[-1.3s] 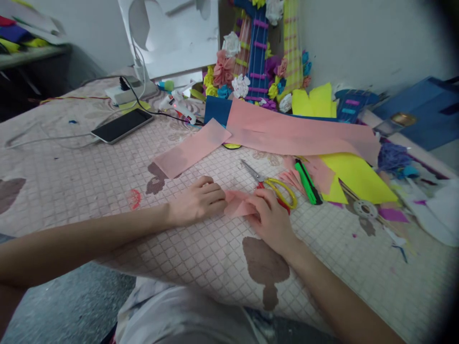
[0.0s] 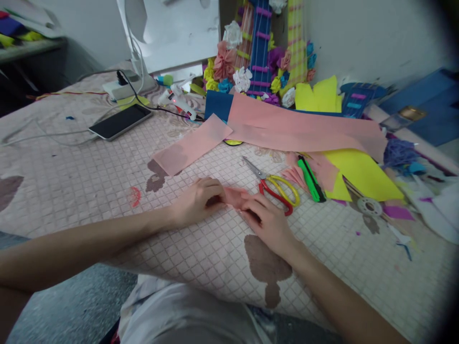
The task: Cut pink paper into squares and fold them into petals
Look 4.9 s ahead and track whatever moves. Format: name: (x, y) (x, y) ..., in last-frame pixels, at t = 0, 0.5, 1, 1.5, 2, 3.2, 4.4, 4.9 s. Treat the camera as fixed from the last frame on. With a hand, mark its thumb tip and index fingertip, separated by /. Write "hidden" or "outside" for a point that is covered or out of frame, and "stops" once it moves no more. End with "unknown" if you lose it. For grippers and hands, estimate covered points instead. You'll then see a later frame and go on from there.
left hand: (224, 203)/(222, 205) (226, 200)/(223, 202) (226, 199)/(223, 201) (226, 199)/(220, 202) (225, 198)/(226, 198) (223, 198)/(232, 193) (232, 199)/(231, 198) (231, 208)/(235, 199)
right hand: (244, 211)/(241, 213) (243, 208)/(244, 210) (243, 206)/(244, 208) (243, 205)/(245, 209) (244, 205)/(240, 205) (255, 209)/(245, 203) (246, 210)/(239, 198) (248, 213)/(235, 202)

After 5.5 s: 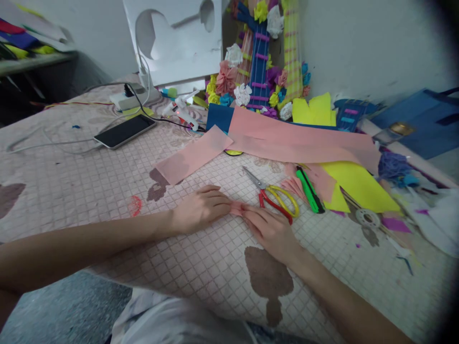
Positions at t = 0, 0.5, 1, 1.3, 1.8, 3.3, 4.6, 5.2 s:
small folded pink paper: (236, 208) (236, 207) (236, 206) (236, 206) (236, 206) (232, 200) (234, 200) (238, 189)
left hand: (229, 214)/(235, 213) (229, 203)/(230, 206) (225, 201)/(227, 199) (224, 200)/(223, 201) (225, 199)/(226, 198) (237, 197)/(233, 202) (230, 183)/(230, 181) (232, 178)/(227, 179)
right hand: (249, 220)/(241, 215) (248, 213)/(244, 214) (249, 208)/(249, 213) (247, 206)/(250, 211) (245, 205)/(246, 206) (241, 201)/(244, 217) (237, 209)/(240, 215) (250, 204)/(252, 205)

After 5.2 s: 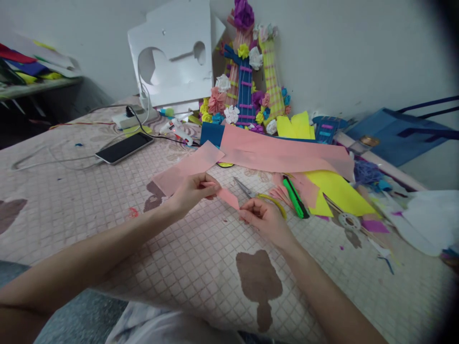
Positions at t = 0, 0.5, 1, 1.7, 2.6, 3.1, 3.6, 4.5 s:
small folded pink paper: (228, 198) (234, 207) (235, 209) (235, 210) (262, 182) (294, 194) (293, 197) hidden
green and black utility knife: (296, 197) (296, 197) (296, 197) (296, 197) (296, 197) (294, 188) (309, 190) (293, 200)
left hand: (222, 188)/(218, 189) (226, 191)/(222, 195) (230, 201)/(226, 198) (227, 198)/(224, 200) (254, 181)/(249, 182) unknown
right hand: (238, 211)/(241, 212) (239, 209)/(241, 215) (238, 209)/(242, 217) (240, 208)/(242, 217) (300, 193)/(306, 196) (293, 199)/(299, 193) (303, 195)/(311, 188) (263, 203)/(263, 206)

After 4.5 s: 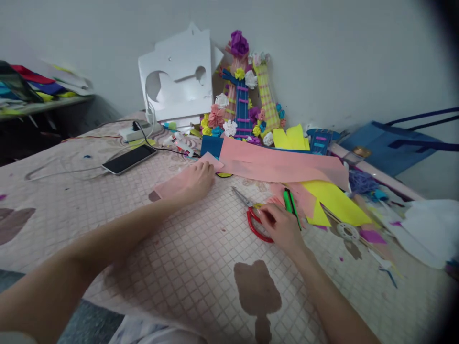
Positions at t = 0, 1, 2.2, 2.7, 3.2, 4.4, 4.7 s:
pink rectangular paper sheet: (186, 177) (204, 226) (195, 229) (193, 216) (189, 216) stops
left hand: (213, 178)/(211, 171) (197, 232)/(208, 224) (187, 253)/(192, 248) (178, 228)/(179, 217) (175, 227)/(172, 201) (181, 239)/(192, 229) (183, 248)/(195, 238)
right hand: (260, 212)/(261, 216) (242, 235)/(226, 224) (227, 264)/(222, 259) (206, 228)/(208, 224) (204, 226)/(208, 201) (207, 226)/(204, 213) (204, 245)/(194, 230)

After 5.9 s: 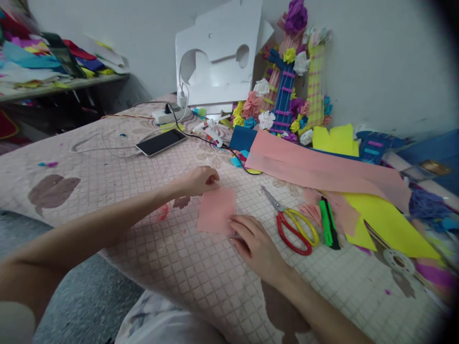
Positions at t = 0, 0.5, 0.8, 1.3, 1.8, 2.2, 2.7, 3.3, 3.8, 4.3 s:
pink rectangular paper sheet: (217, 210) (216, 210) (216, 209) (221, 210) (241, 217) stops
left hand: (216, 186)/(216, 183) (209, 187)/(209, 188) (210, 186)/(208, 187) (216, 185)/(213, 184) (240, 195)/(237, 190) (238, 199)/(233, 193) (237, 199)/(231, 195) stops
right hand: (236, 238)/(225, 223) (236, 240)/(224, 223) (237, 239)/(226, 219) (238, 215)/(244, 192) (253, 207)/(251, 208) (253, 206)/(252, 211) (251, 206)/(254, 214) (249, 203)/(255, 214) stops

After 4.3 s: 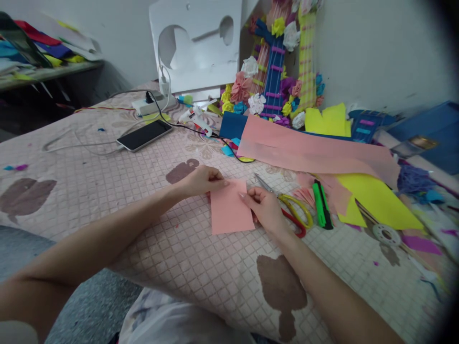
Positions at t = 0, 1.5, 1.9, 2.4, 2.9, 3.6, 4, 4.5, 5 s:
pink rectangular paper sheet: (231, 206) (226, 208) (226, 205) (226, 209) (225, 209) (224, 211) (229, 209) (242, 211) (240, 214)
left hand: (228, 186)/(222, 187) (222, 189)/(219, 189) (222, 188)/(218, 189) (222, 188)/(219, 189) (223, 171)/(229, 173) (236, 216)/(249, 206) (231, 226)/(249, 202) (252, 195)/(247, 195) (249, 191)/(240, 193)
right hand: (240, 193)/(247, 203) (226, 258)/(223, 219) (219, 275)/(213, 233) (231, 268)/(232, 224) (235, 266)/(237, 224) (254, 224)/(242, 220) (252, 220)/(243, 218) (279, 200)/(267, 208) (265, 206)/(267, 215)

